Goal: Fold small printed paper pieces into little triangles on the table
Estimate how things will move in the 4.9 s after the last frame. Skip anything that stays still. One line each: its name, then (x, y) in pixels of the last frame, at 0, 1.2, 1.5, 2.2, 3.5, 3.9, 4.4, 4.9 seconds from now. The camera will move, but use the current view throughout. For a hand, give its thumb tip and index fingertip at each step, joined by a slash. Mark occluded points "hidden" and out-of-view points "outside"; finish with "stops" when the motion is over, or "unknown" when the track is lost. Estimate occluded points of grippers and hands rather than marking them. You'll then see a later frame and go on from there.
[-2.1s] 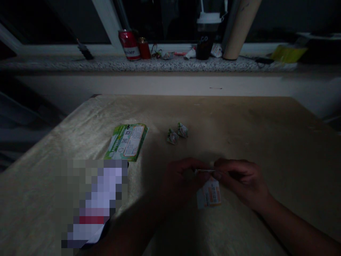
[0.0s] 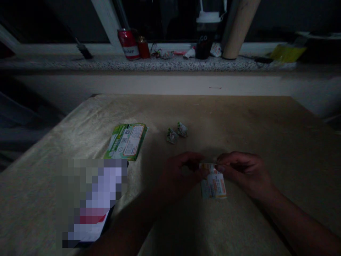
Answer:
small white printed paper piece: (213, 180) (211, 169) (203, 162) (216, 169) (206, 176) (208, 178) (209, 175) (211, 167)
left hand: (207, 171)/(204, 164) (204, 176)/(214, 174) (195, 163)/(199, 161) (206, 175)/(210, 173) (204, 168)/(207, 170) (202, 166)/(207, 169) (204, 163)/(207, 170) (195, 160)/(198, 147)
right hand: (217, 168)/(218, 169) (211, 166)/(212, 172) (211, 168)/(209, 164) (214, 170)/(211, 171) (215, 172)/(212, 174) (215, 170)/(214, 174) (215, 166)/(215, 169) (215, 161)/(215, 165)

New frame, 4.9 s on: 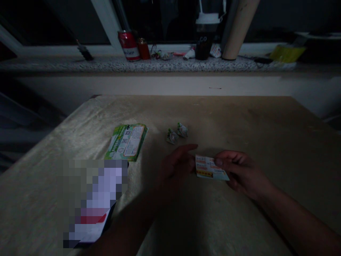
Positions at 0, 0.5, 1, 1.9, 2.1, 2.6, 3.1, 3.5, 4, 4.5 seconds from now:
small white printed paper piece: (211, 168) (207, 157) (208, 155) (209, 154) (212, 158) (206, 152) (216, 161) (211, 165) (208, 171) (210, 172)
left hand: (194, 160)/(197, 147) (199, 160)/(201, 161) (208, 165)/(203, 162) (205, 165)/(204, 159) (207, 166)/(207, 160) (204, 162)/(202, 155) (201, 159)/(205, 166) (206, 173)/(210, 173) (208, 173)/(208, 175) (203, 167)/(203, 170)
right hand: (215, 161)/(215, 165) (218, 158)/(214, 163) (211, 169)/(211, 168) (214, 167)/(214, 176) (207, 170)/(205, 176) (222, 157)/(218, 168) (216, 168)/(215, 181) (215, 164)/(220, 177) (216, 172)/(213, 174) (218, 169)/(217, 171)

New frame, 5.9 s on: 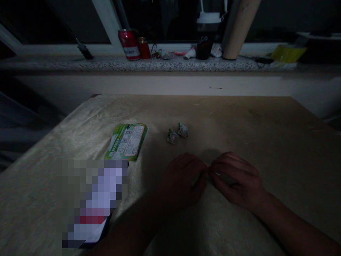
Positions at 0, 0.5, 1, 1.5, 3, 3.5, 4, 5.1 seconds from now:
small white printed paper piece: (212, 171) (209, 173) (210, 170) (209, 162) (212, 174) (212, 176) (212, 181) (213, 175)
right hand: (212, 174)/(210, 174) (213, 177)/(210, 180) (218, 169)/(216, 172) (222, 156)/(222, 160) (217, 170)/(216, 162) (215, 170)/(214, 172) (213, 173)/(211, 173) (221, 158)/(218, 162)

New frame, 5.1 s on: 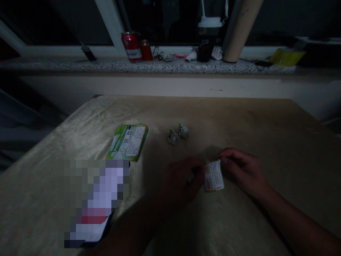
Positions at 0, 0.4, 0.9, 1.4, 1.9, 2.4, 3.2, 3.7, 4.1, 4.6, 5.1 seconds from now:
small white printed paper piece: (214, 176) (208, 172) (211, 168) (211, 177) (208, 174) (207, 169) (211, 174) (209, 176) (207, 175) (208, 174) (209, 169)
left hand: (202, 170)/(204, 171) (200, 162)/(198, 162) (205, 167)/(204, 166) (207, 173)/(206, 177) (204, 177)/(198, 185) (194, 165)/(191, 176) (204, 167)/(203, 168) (202, 168)/(202, 168) (203, 167)/(201, 168) (190, 154)/(204, 163) (201, 156)/(202, 164)
right hand: (221, 159)/(218, 163) (218, 165)/(217, 173) (215, 167)/(218, 174) (213, 171)/(214, 174) (215, 178)/(210, 181) (222, 175)/(218, 177) (222, 167)/(210, 171) (221, 173)/(209, 172) (213, 170)/(210, 165) (215, 164)/(214, 166) (212, 167)/(216, 176)

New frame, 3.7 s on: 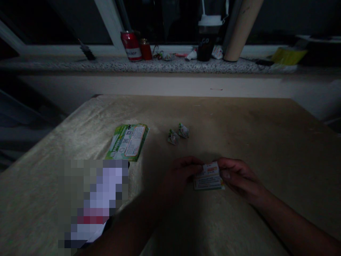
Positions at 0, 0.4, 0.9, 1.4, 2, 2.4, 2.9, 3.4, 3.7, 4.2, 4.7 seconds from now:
left hand: (203, 169)/(202, 168) (203, 167)/(201, 168) (190, 154)/(204, 163) (201, 156)/(202, 164) (198, 168)/(204, 165) (199, 176)/(206, 166) (192, 180)/(204, 180) (193, 182)/(205, 180) (195, 182)/(204, 180) (204, 177)/(205, 176) (202, 170)/(198, 170)
right hand: (221, 174)/(209, 172) (213, 170)/(210, 166) (216, 164)/(214, 166) (212, 167)/(217, 176) (210, 172)/(213, 176) (213, 168)/(208, 158) (211, 172)/(206, 166) (212, 184)/(203, 167) (213, 182)/(203, 166) (215, 182)/(203, 167) (217, 182)/(202, 166)

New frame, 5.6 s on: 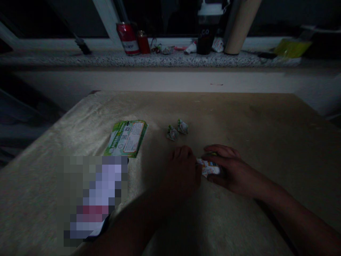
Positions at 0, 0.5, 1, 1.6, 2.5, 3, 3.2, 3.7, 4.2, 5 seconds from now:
left hand: (199, 165)/(196, 165) (199, 165)/(195, 166) (200, 166)/(196, 166) (199, 165)/(195, 164) (200, 165)/(196, 165) (199, 164)/(195, 164) (199, 165)/(196, 164) (200, 165)/(196, 164) (200, 165)/(196, 164) (206, 171)/(196, 166)
right hand: (211, 175)/(202, 162) (214, 176)/(203, 163) (214, 168)/(206, 154) (211, 166)/(204, 152) (211, 175)/(203, 165) (211, 176)/(200, 167) (211, 175)/(201, 167) (207, 167)/(201, 165) (210, 173)/(200, 166) (212, 174)/(201, 166)

